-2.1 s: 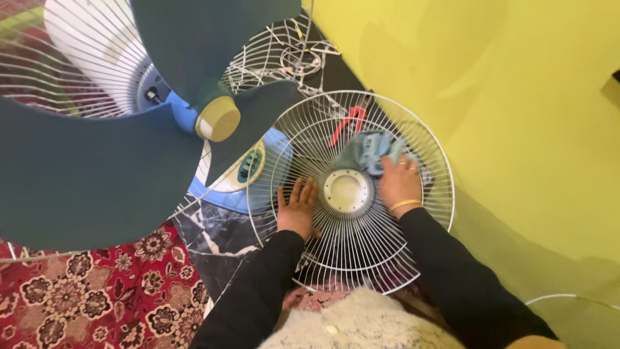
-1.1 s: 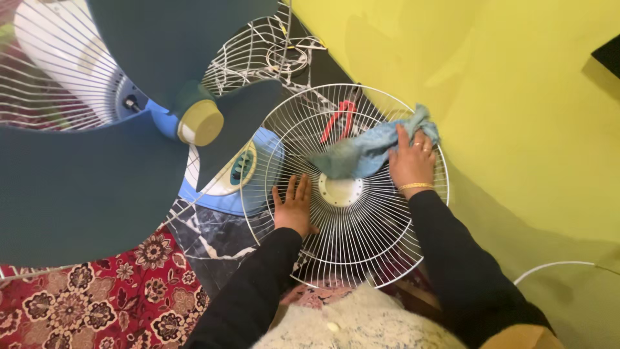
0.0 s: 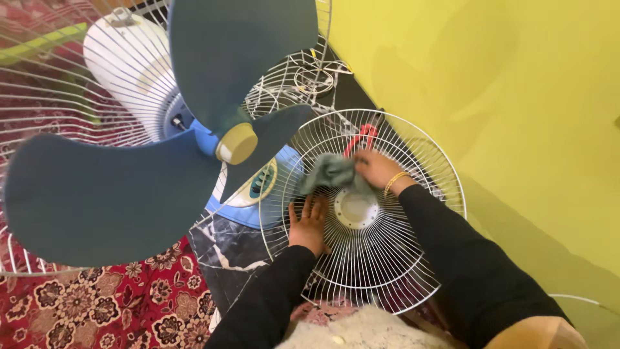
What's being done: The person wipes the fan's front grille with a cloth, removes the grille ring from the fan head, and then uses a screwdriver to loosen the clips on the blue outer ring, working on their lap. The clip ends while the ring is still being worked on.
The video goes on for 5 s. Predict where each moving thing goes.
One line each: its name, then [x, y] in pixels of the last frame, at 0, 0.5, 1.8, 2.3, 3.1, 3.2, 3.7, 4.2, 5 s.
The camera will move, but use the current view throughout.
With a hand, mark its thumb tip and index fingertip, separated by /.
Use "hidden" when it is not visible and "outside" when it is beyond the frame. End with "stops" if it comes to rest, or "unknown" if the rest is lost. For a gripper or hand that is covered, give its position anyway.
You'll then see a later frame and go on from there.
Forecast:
white wire front fan grille: [360, 209] [363, 211] [363, 213] [365, 208] [364, 211] [362, 210] [363, 214] [362, 207] [350, 197]
light blue cloth: [331, 174] [336, 163] [316, 166] [290, 172] [284, 219] [285, 217] [285, 240] [292, 251] [310, 268]
left hand: [328, 256]/[324, 199] [331, 254]/[325, 201] [331, 259]/[326, 203] [330, 255]/[323, 208] [275, 244]/[260, 233] [273, 235]/[266, 226] [268, 228]/[279, 225] [269, 220]/[289, 227] [256, 215]/[281, 216]
right hand: [356, 166]/[352, 154] [343, 173]/[346, 154] [322, 177]/[316, 157] [297, 186]/[281, 168] [289, 220]/[272, 207] [299, 222]/[284, 214] [293, 252]/[278, 240] [305, 266]/[290, 255] [327, 285]/[317, 278]

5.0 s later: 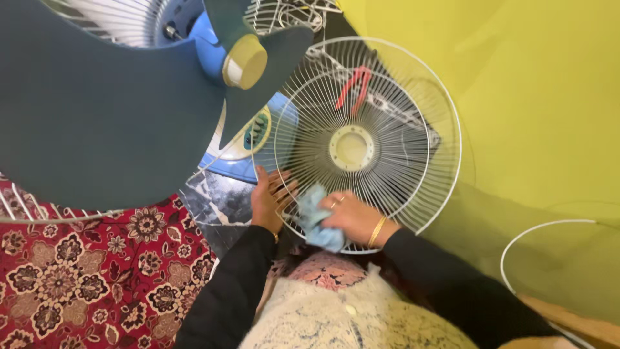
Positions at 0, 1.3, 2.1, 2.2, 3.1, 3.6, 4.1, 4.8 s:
white wire front fan grille: [355, 146] [333, 112] [337, 116] [339, 118] [348, 129] [371, 164] [406, 176] [414, 188]
light blue cloth: [319, 219] [345, 172] [371, 176] [377, 180] [407, 98] outside [388, 53] [388, 53]
left hand: [258, 169]/[282, 171] [256, 163]/[271, 155] [252, 164]/[271, 157] [253, 164]/[271, 158] [257, 168]/[272, 159] [244, 194]/[266, 182] [251, 201]/[282, 193] [224, 221]/[272, 204]
right hand: [337, 235]/[326, 228] [355, 182]/[348, 168] [384, 191]/[384, 177] [388, 173]/[392, 159] [412, 123]/[416, 105] outside [566, 42]/[513, 31] [453, 43]/[406, 37]

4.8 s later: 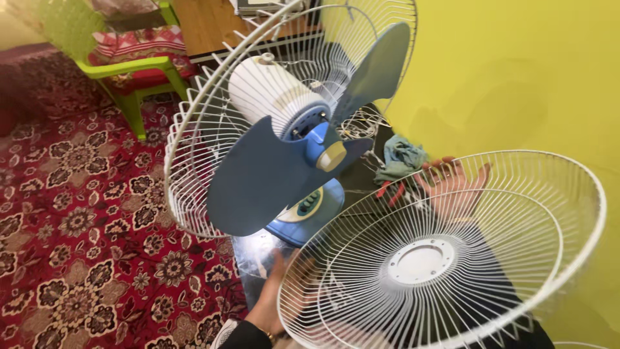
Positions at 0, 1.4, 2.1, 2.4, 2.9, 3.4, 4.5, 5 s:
white wire front fan grille: [431, 257] [320, 135] [318, 135] [311, 137] [315, 148] [311, 148] [318, 149] [319, 159]
left hand: [273, 251]/[308, 250] [216, 258]/[214, 230] [221, 255]/[211, 240] [219, 256]/[209, 245] [224, 257]/[216, 246] [216, 244]/[188, 230] [265, 228]/[175, 209] [261, 239]/[181, 229]
right hand: [466, 155]/[431, 146] [365, 146]/[368, 130] [403, 111]/[371, 119] [401, 112]/[369, 117] [385, 118]/[372, 121] [380, 124]/[367, 121] [411, 136]/[377, 133] [406, 148]/[386, 144]

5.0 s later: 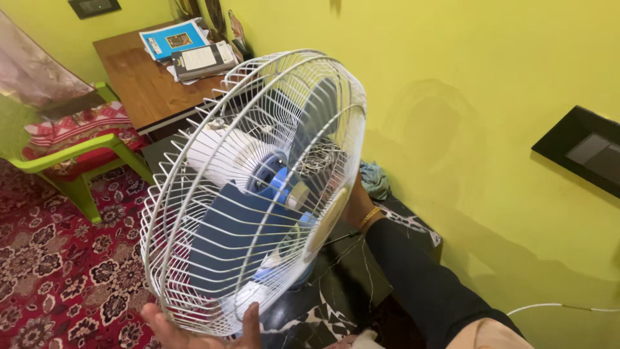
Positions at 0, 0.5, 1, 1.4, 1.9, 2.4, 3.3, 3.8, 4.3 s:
white wire front fan grille: [281, 199] [354, 222] [421, 225] [442, 226] [450, 232] [454, 234] [353, 226] [358, 221] [389, 199]
left hand: [244, 297]/[154, 318] [290, 308]/[225, 287] [347, 233]/[319, 198] [363, 204]/[351, 188] [358, 188]/[362, 183] [363, 205]/[363, 200] [292, 299]/[236, 254] [294, 315]/[269, 289] [341, 284]/[343, 273]
right hand: [358, 166]/[340, 166] [417, 203]/[403, 211] [497, 279]/[471, 269] [538, 313]/[511, 303] [542, 320]/[527, 310] [561, 322]/[542, 309] [436, 240]/[410, 229] [406, 186]/[375, 179] [405, 142]/[373, 145]

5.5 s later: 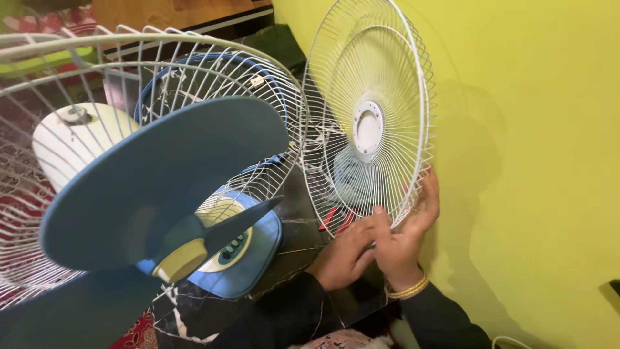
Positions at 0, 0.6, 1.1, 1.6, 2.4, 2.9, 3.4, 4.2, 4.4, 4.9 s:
white wire front fan grille: [368, 126] [354, 140] [376, 116] [350, 103] [316, 118] [319, 129] stops
light blue cloth: [356, 179] [356, 179] [356, 179] [356, 179] [356, 179] [359, 176] [390, 273] outside outside outside
blue plastic outer ring: [208, 111] [215, 117] [240, 79] [333, 94] [396, 88] [380, 89] [482, 165] outside outside outside
left hand: [368, 254]/[380, 227] [293, 207]/[288, 202] [288, 204]/[284, 199] [336, 221]/[337, 209] [343, 263]/[343, 257] [330, 272]/[333, 259] outside outside outside outside
right hand: [381, 210]/[429, 180] [421, 201]/[431, 190] [429, 200]/[430, 201] [404, 157]/[403, 153] [377, 145]/[398, 119] [364, 194]/[370, 180] [420, 294]/[426, 282] outside outside outside

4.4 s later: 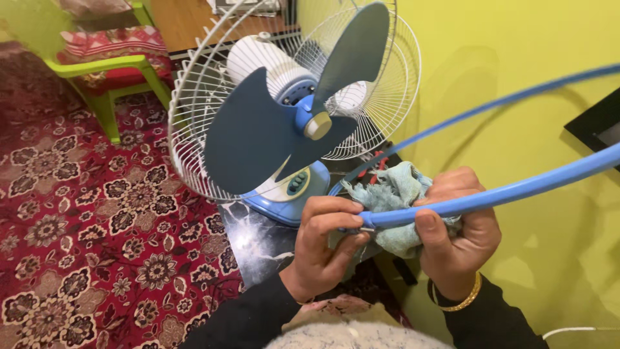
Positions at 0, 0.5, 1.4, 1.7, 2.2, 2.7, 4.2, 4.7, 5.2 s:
light blue cloth: [399, 206] [354, 197] [342, 193] [338, 199] [348, 200] [338, 225] [302, 239] [305, 251] [305, 251]
blue plastic outer ring: [494, 150] [432, 187] [396, 172] [410, 194] [379, 165] [357, 186] [32, 325] [175, 295] [286, 259]
left hand: [365, 234]/[353, 221] [301, 209]/[299, 202] [301, 195]/[302, 190] [297, 193]/[301, 189] [293, 206]/[313, 185] [287, 170]/[319, 160] outside [213, 273]/[223, 249] [358, 191]/[344, 183]
right hand: [419, 209]/[424, 208] [354, 189]/[362, 180] [358, 173]/[362, 168] [352, 178]/[357, 178] [368, 174]/[368, 170] [351, 182]/[358, 204] [283, 204]/[295, 198] [305, 217]/[293, 220] [370, 192]/[363, 181]

